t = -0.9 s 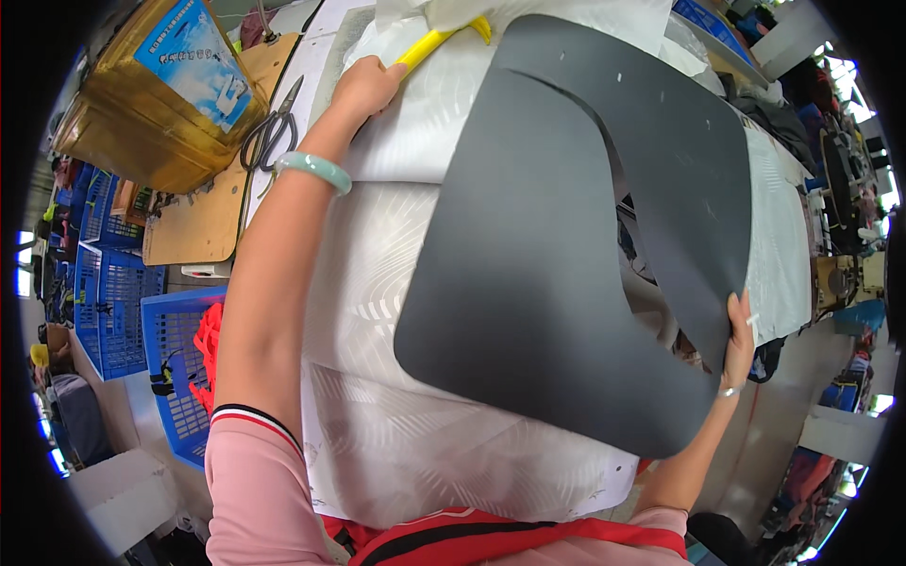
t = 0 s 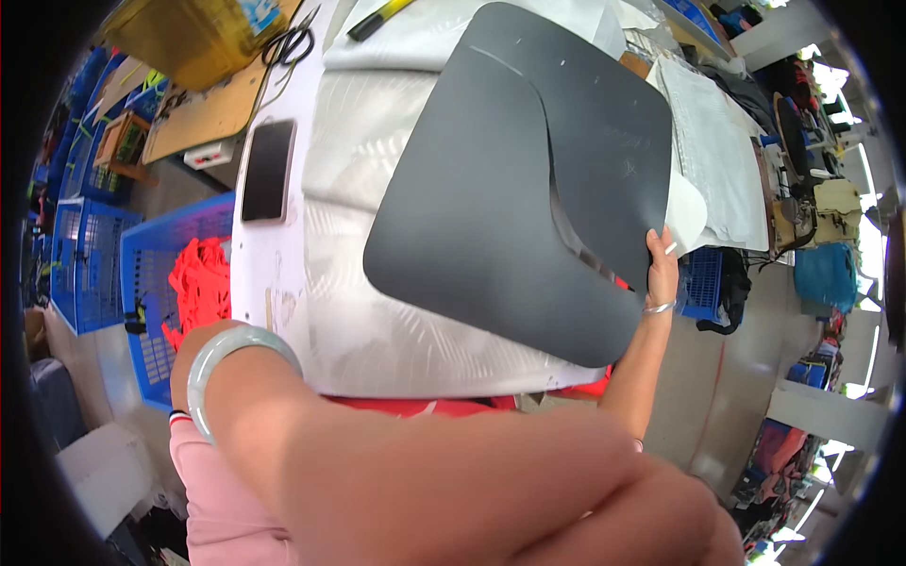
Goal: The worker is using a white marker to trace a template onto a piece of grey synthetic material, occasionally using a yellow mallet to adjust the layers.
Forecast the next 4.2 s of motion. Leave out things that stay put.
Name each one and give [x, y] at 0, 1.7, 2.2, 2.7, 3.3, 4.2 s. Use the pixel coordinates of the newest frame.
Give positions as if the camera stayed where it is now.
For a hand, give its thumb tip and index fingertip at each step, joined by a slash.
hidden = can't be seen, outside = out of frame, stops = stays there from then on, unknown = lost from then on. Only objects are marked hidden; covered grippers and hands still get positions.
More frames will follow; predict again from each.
dark grey template with curved slit: [527, 191] hidden hidden [557, 205] [551, 206] [556, 211]
small white marker: [671, 248] hidden hidden [779, 197] [690, 251] [701, 286]
left hand: [560, 513]/[578, 503] [436, 371]/[450, 330] [455, 398]/[468, 352] [422, 396]/[436, 357] [411, 398]/[417, 357] [413, 131]/[400, 100]

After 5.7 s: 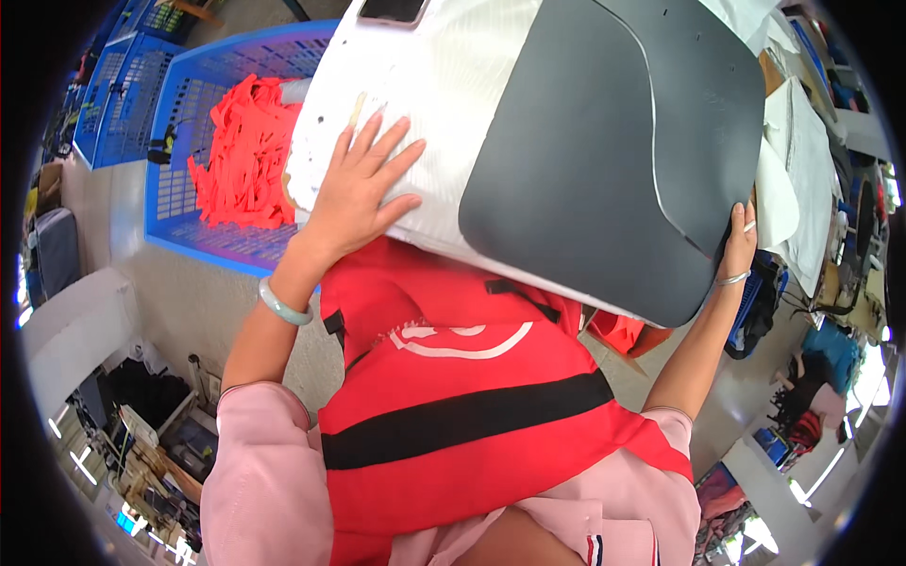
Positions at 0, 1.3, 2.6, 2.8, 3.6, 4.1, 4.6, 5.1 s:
dark grey template with curved slit: [616, 149] [586, 142] [566, 124] [563, 112] [562, 108] [553, 128] [538, 175] [546, 179]
small white marker: [749, 226] [739, 199] [713, 190] [708, 193] [702, 188] [696, 181] [689, 168] [687, 167]
left hand: [411, 193]/[420, 143] [406, 236]/[390, 178] [410, 240]/[401, 197] [412, 242]/[403, 200] [416, 242]/[405, 201] [407, 239]/[398, 197] [463, 102]/[469, 58] [543, 93]/[525, 36]
right hand: [739, 204]/[737, 190] [725, 174]/[724, 158] [704, 167]/[704, 158] [701, 172]/[707, 168] [698, 171]/[707, 169] [688, 170]/[702, 169] [683, 162]/[699, 157] [685, 162]/[697, 160]

